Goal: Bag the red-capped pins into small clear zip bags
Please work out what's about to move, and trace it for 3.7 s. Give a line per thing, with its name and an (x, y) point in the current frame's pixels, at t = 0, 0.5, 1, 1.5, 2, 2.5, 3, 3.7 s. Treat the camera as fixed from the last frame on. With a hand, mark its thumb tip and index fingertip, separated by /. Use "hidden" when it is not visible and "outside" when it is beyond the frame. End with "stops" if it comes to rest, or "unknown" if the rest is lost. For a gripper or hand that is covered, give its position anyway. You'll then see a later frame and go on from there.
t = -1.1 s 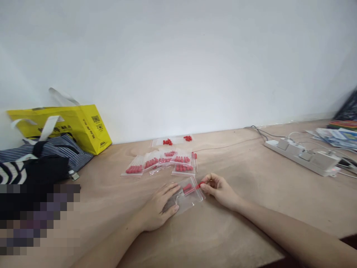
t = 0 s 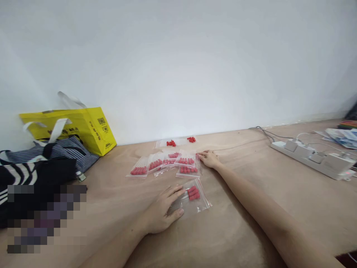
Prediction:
red-capped pin: (200, 159) (217, 174) (204, 191) (196, 192) (195, 194) (193, 199) stops
right hand: (199, 156)/(199, 155) (221, 165)/(222, 168) (208, 193)/(210, 190) (198, 189)/(198, 190) (198, 194)/(200, 193) (199, 195)/(201, 195) (199, 156)/(197, 156) (203, 161)/(201, 159)

